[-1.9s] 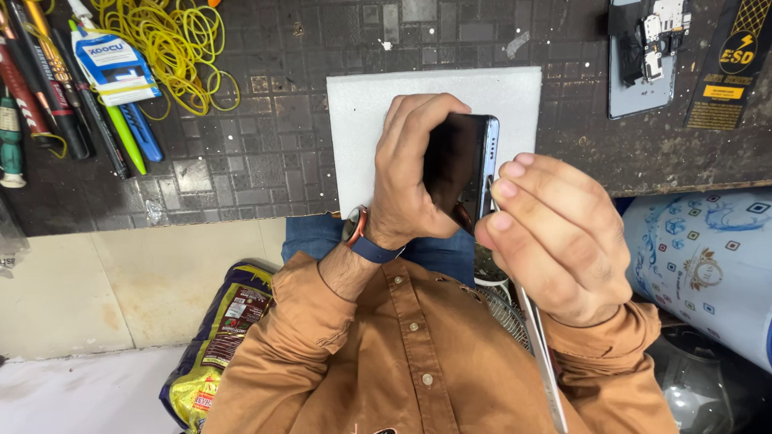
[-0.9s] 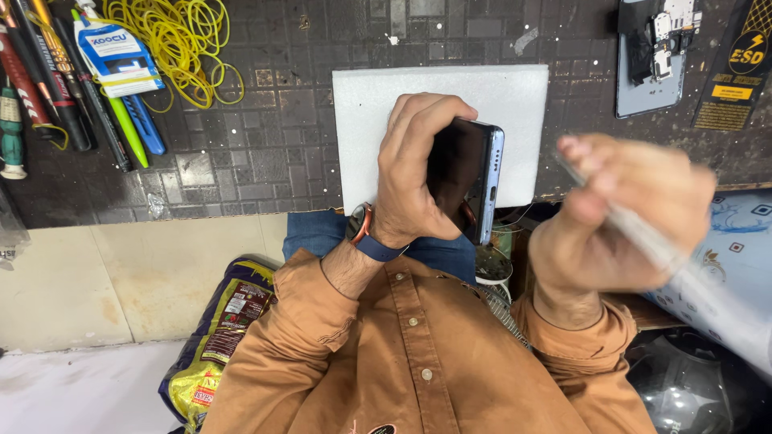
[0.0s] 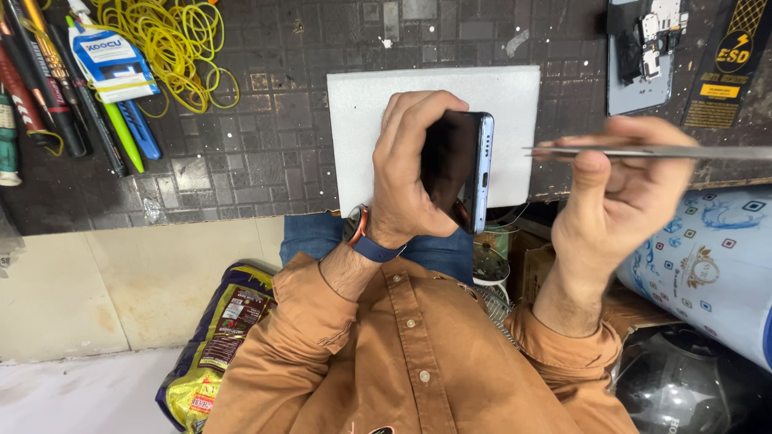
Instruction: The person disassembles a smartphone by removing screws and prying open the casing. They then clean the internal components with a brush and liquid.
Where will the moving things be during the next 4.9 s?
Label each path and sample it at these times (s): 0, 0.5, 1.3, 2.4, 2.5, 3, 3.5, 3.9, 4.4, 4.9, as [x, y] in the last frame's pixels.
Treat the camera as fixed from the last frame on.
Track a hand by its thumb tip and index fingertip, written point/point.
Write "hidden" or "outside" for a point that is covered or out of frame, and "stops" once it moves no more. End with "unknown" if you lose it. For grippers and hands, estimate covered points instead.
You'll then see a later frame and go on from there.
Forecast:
metal tweezers: [651, 152] [645, 210] [631, 124] [505, 306] [504, 306] [529, 313] [625, 294] [599, 69] [640, 107] [638, 230]
left hand: [471, 181]/[456, 107] [466, 178]/[456, 109] [473, 178]/[461, 111] [470, 159]/[457, 103] [473, 162]/[456, 104] [482, 173]/[453, 109] [475, 176]/[454, 110] [481, 185]/[470, 109] [480, 188]/[467, 106] [475, 175]/[465, 108]
right hand: [594, 157]/[617, 136] [576, 210]/[589, 179] [501, 178]/[527, 156] [466, 240]/[487, 237] [469, 237]/[481, 237] [475, 238]/[494, 251] [535, 248]/[546, 215] [524, 91]/[522, 94] [582, 111]/[577, 96] [572, 238]/[566, 192]

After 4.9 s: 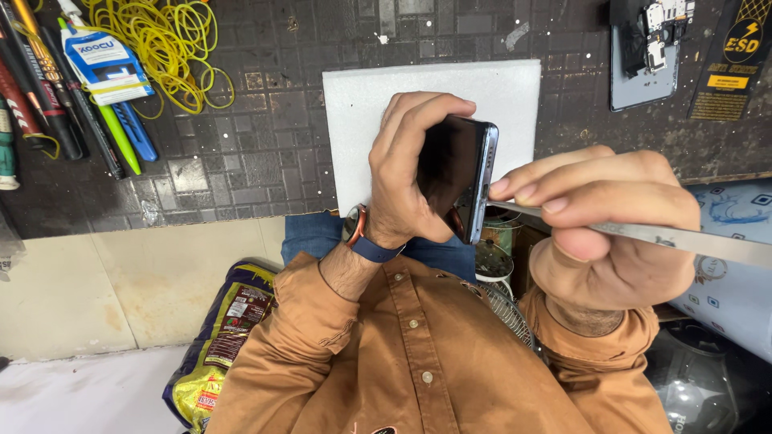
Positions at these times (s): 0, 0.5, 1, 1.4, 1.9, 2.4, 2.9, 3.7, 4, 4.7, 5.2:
opened blue smartphone: [461, 176] [460, 177] [461, 176] [459, 178] [459, 169] [465, 174] [461, 170] [437, 168] [450, 172] [458, 182] [458, 180]
metal tweezers: [639, 233] [635, 244] [639, 185] [622, 110] [593, 316] [517, 315] [502, 297] [615, 184] [611, 113] [642, 199] [631, 235]
left hand: [474, 174]/[461, 105] [470, 175]/[461, 107] [473, 174]/[462, 110] [477, 184]/[461, 108] [471, 166]/[456, 103] [474, 166]/[463, 106] [467, 155]/[460, 103] [449, 164]/[444, 99] [471, 174]/[457, 99] [467, 175]/[457, 114] [470, 171]/[460, 111]
right hand: [569, 242]/[565, 193] [543, 242]/[552, 188] [512, 189]/[527, 166] [489, 175]/[513, 156] [475, 217]/[503, 196] [465, 252]/[486, 238] [460, 245]/[475, 233] [585, 188]/[574, 155] [572, 121]/[551, 112] [578, 195]/[568, 158] [529, 224]/[542, 187]

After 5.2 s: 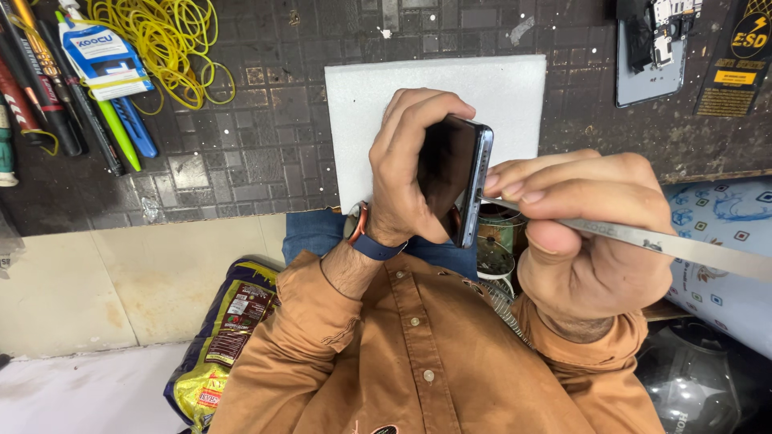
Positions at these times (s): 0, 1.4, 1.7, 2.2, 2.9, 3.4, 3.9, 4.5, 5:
opened blue smartphone: [458, 178] [456, 170] [453, 168] [450, 173] [473, 180] [469, 184] [482, 156] [454, 141] [452, 187]
metal tweezers: [633, 236] [495, 305] [491, 295] [644, 126] [629, 78] [644, 224] [663, 85] [586, 118] [576, 127]
left hand: [471, 169]/[461, 108] [456, 147]/[456, 104] [455, 136]/[456, 99] [472, 186]/[454, 103] [483, 194]/[473, 110] [485, 188]/[472, 113] [492, 157]/[467, 117] [506, 174]/[394, 123] [499, 176]/[416, 134]
right hand: [528, 224]/[543, 186] [453, 235]/[469, 228] [454, 223]/[465, 224] [590, 146]/[582, 116] [547, 103]/[538, 91] [587, 242]/[571, 183] [638, 111]/[595, 106] [559, 137]/[524, 134] [554, 140]/[518, 132]

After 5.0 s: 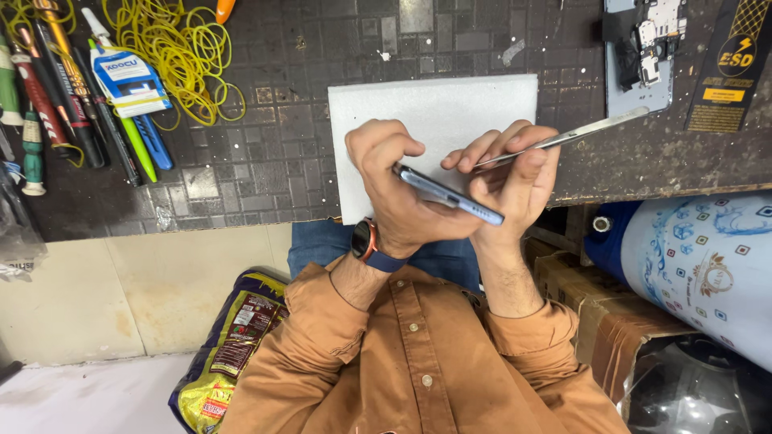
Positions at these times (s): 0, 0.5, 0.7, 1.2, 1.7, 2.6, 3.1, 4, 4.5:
opened blue smartphone: [446, 194] [446, 212] [459, 180] [452, 189] [453, 191] [455, 193] [454, 190] [462, 195] [459, 200]
metal tweezers: [563, 137] [547, 127] [549, 124] [633, 192] [622, 216] [617, 185] [541, 329] [487, 320] [535, 331]
left hand: [491, 184]/[412, 144] [475, 207]/[449, 99] [478, 198]/[457, 83] [475, 207]/[467, 99] [466, 207]/[464, 101] [469, 209]/[467, 108] [487, 194]/[463, 116] [484, 196]/[475, 119] [485, 201]/[474, 124]
right hand: [542, 150]/[510, 144] [513, 128]/[504, 97] [517, 129]/[523, 105] [594, 217]/[572, 178] [531, 227]/[526, 183] [475, 207]/[497, 181] [442, 247]/[472, 230] [452, 269]/[470, 263] [491, 300]/[516, 273]

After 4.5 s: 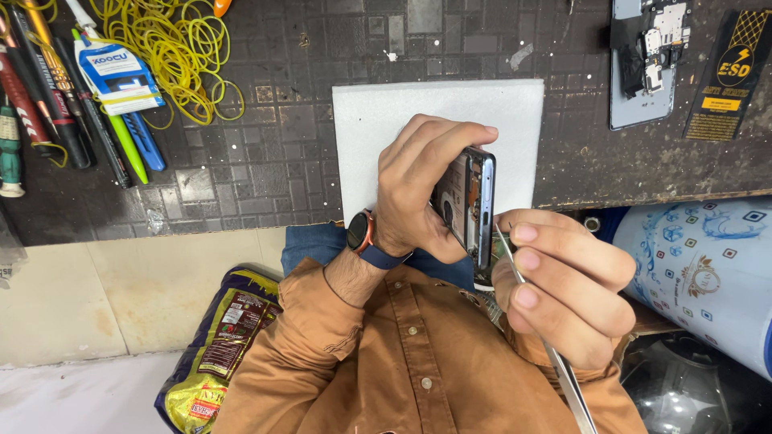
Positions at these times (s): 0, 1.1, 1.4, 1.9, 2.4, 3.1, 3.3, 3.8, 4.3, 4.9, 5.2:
opened blue smartphone: [467, 205] [472, 200] [471, 199] [462, 193] [464, 194] [456, 197] [459, 199] [461, 201] [452, 189] [461, 194] [457, 197]
metal tweezers: [549, 340] [627, 291] [623, 175] [516, 330] [501, 327] [516, 308] [624, 302] [625, 297] [529, 343] [502, 334] [651, 273]
left hand: [492, 206]/[485, 131] [488, 202]/[484, 128] [485, 202]/[483, 128] [486, 198]/[472, 123] [485, 198]/[476, 124] [483, 200]/[470, 123] [476, 208]/[471, 127] [478, 208]/[474, 132] [475, 210]/[464, 122] [481, 203]/[470, 128] [482, 213]/[469, 130]
right hand: [504, 308]/[529, 281] [491, 231]/[512, 218] [491, 211]/[519, 194] [456, 260]/[481, 241] [462, 268]/[481, 250] [475, 267]/[505, 252] [546, 285]/[560, 244] [501, 260]/[520, 223] [428, 237]/[447, 215] [455, 255]/[479, 251] [584, 227]/[591, 204]

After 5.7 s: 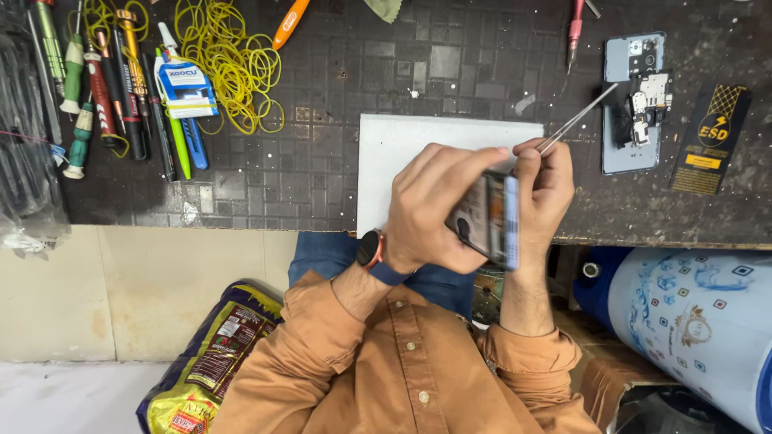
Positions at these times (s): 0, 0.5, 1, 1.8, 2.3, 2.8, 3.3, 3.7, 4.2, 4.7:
opened blue smartphone: [485, 217] [421, 178] stops
metal tweezers: [567, 125] [576, 132] [575, 138] [562, 159] [528, 139] [519, 134] [526, 67] stops
orange and white toothbrush: [293, 18] [293, 18] [293, 18] [293, 18] [293, 18] [293, 18] [293, 18] outside outside [577, 219]
left hand: [502, 226]/[502, 151] [452, 212]/[460, 115] [462, 225]/[462, 125] [460, 218]/[450, 148] [291, 196]/[285, 192] [194, 182]/[167, 175] [227, 122]/[184, 103] [306, 9]/outside [261, 63]/[251, 50] [494, 220]/[486, 173]
right hand: [531, 147]/[521, 156] [535, 143]/[523, 147] [543, 140]/[528, 128] [549, 153]/[551, 113] [530, 154]/[536, 118] [518, 150]/[506, 132] [501, 160]/[541, 101] [502, 163]/[525, 111] [569, 146]/[584, 135] [582, 220]/[567, 197]

